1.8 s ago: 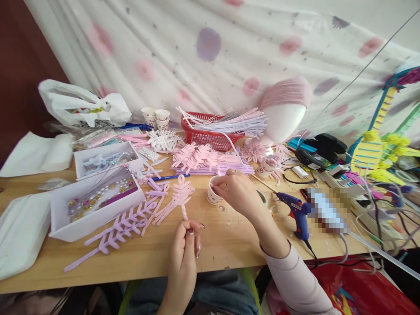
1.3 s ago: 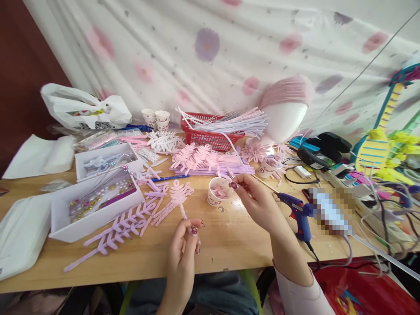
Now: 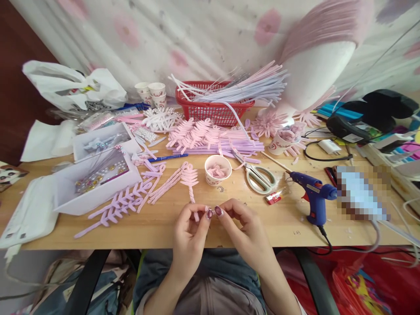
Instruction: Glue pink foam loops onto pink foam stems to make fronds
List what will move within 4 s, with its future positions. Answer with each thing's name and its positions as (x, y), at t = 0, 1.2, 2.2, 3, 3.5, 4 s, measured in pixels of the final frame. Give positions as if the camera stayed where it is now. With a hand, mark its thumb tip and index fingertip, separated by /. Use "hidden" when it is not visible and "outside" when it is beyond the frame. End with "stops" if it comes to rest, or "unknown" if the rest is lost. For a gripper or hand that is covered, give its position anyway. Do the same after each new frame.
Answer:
pink fuzzy frond stem: (190, 182) (188, 179) (183, 180) (208, 183) (197, 178) (196, 180)
short pink fuzzy piece: (214, 211) (210, 213) (219, 207) (210, 196) (213, 206) (212, 216)
left hand: (210, 211)/(209, 213) (202, 209)/(202, 214) (202, 212)/(209, 201) (210, 212)/(203, 220) (204, 207)/(209, 209) (203, 208)/(203, 217)
right hand: (218, 208)/(217, 220) (217, 208)/(217, 220) (230, 203)/(230, 209) (222, 190)/(220, 197) (225, 198)/(224, 206) (220, 208)/(220, 217)

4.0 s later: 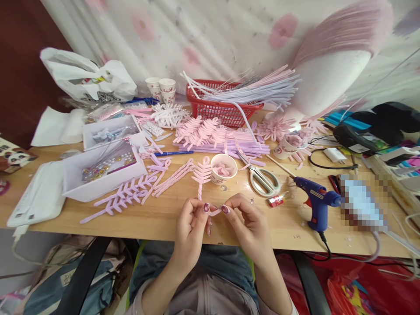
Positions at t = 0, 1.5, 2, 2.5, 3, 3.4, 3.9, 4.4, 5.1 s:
pink fuzzy frond stem: (201, 177) (213, 180) (215, 180) (215, 181) (215, 180) (214, 181) (215, 180) (215, 180) (206, 180)
short pink fuzzy piece: (215, 213) (212, 193) (212, 192) (214, 191) (214, 191) (213, 191) (213, 191) (213, 190) hidden
left hand: (207, 204)/(207, 213) (209, 210)/(212, 222) (210, 212)/(211, 225) (210, 215)/(212, 229) (210, 216)/(211, 230) (212, 212)/(211, 226) (211, 212)/(211, 227) (208, 217)/(209, 232) (206, 209)/(205, 223)
right hand: (224, 206)/(224, 215) (225, 189)/(224, 194) (226, 188)/(224, 192) (227, 186)/(224, 192) (223, 187)/(224, 191) (230, 190)/(226, 189) (227, 193)/(223, 192) (227, 192)/(223, 191) (306, 221)/(306, 241)

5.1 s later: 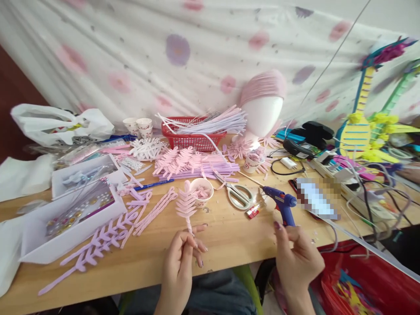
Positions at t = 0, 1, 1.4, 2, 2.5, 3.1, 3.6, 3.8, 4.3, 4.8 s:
pink fuzzy frond stem: (187, 206) (185, 205) (183, 205) (181, 204) (184, 203) (188, 201) (186, 202) (185, 202) (173, 204) (172, 204)
blue hot glue gun: (282, 202) (297, 212) (266, 243) (231, 232) (232, 235) (224, 238) (222, 238) (222, 238) (278, 196) (274, 201)
left hand: (190, 236)/(191, 251) (193, 235)/(184, 251) (192, 234)/(184, 250) (195, 239)/(192, 251) (193, 236)/(189, 250) (197, 234)/(192, 250) (195, 237)/(193, 251) (194, 237)/(194, 250) (189, 233)/(196, 243) (186, 234)/(194, 239)
right hand: (275, 225)/(279, 244) (280, 206)/(279, 210) (242, 244)/(241, 234) (233, 254)/(221, 254) (224, 244)/(222, 249) (210, 246)/(226, 251) (208, 246)/(225, 251) (210, 246)/(229, 252) (268, 192)/(270, 203) unknown

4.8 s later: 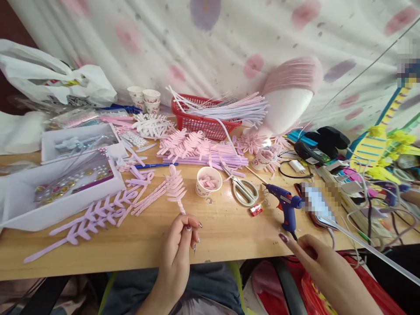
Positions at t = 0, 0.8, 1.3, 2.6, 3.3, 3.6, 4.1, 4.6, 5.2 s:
pink fuzzy frond stem: (176, 189) (179, 189) (172, 191) (185, 191) (183, 189) (181, 190) (175, 189) (190, 189) (185, 192)
short pink fuzzy piece: hidden hidden (218, 209) (204, 223) (202, 230) (201, 229) (206, 224) (197, 210) (202, 222)
left hand: (189, 223)/(196, 229) (194, 229)/(198, 231) (196, 225)/(198, 225) (194, 219)/(192, 236) (193, 221)/(194, 234) (191, 220)/(192, 235) (184, 220)/(195, 223) (192, 224)/(206, 222) (190, 219)/(195, 231)

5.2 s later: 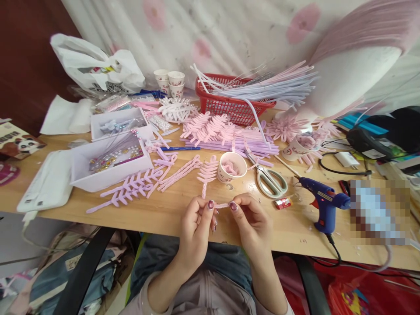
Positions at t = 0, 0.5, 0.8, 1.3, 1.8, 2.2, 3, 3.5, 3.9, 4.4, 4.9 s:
pink fuzzy frond stem: (207, 175) (211, 173) (217, 175) (220, 177) (218, 176) (214, 178) (214, 173) (213, 179) (223, 184) stops
short pink fuzzy piece: (222, 206) (216, 196) (215, 193) (215, 191) (215, 191) (212, 187) hidden hidden hidden hidden hidden
left hand: (210, 201)/(214, 213) (213, 210)/(227, 203) (213, 210)/(228, 205) (215, 213)/(231, 207) (215, 213)/(231, 209) (214, 210)/(228, 209) (221, 208)/(220, 206) (219, 201)/(224, 208) (227, 207)/(232, 215) stops
right hand: (232, 202)/(231, 208) (229, 193)/(228, 198) (228, 188)/(227, 194) (229, 186)/(226, 190) (228, 188)/(226, 192) (226, 204)/(223, 199) (222, 213)/(214, 213) (236, 207)/(232, 207) (234, 194)/(231, 194) (233, 194)/(229, 196) (230, 198)/(227, 196)

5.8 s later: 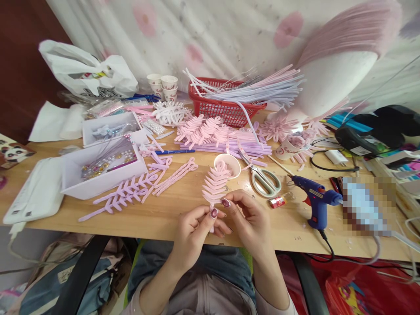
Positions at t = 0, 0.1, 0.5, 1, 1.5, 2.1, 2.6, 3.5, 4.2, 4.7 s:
pink fuzzy frond stem: (216, 185) (216, 185) (215, 186) (207, 181) (214, 184) (227, 192) (231, 192) (236, 195) (221, 192) (200, 177)
left hand: (219, 208)/(227, 216) (219, 208)/(227, 216) (220, 208)/(227, 217) (213, 202)/(218, 213) (211, 205)/(217, 220) (221, 216)/(227, 236) (225, 217)/(232, 238) (229, 220)/(240, 241) (220, 215)/(226, 231) (208, 203)/(211, 203)
right hand: (224, 200)/(223, 205) (224, 199)/(222, 205) (225, 199)/(223, 205) (240, 205)/(240, 210) (224, 202)/(221, 192) (240, 212)/(215, 190) (240, 212)/(210, 197) (243, 212)/(212, 202) (238, 227)/(210, 199) (284, 223)/(287, 235)

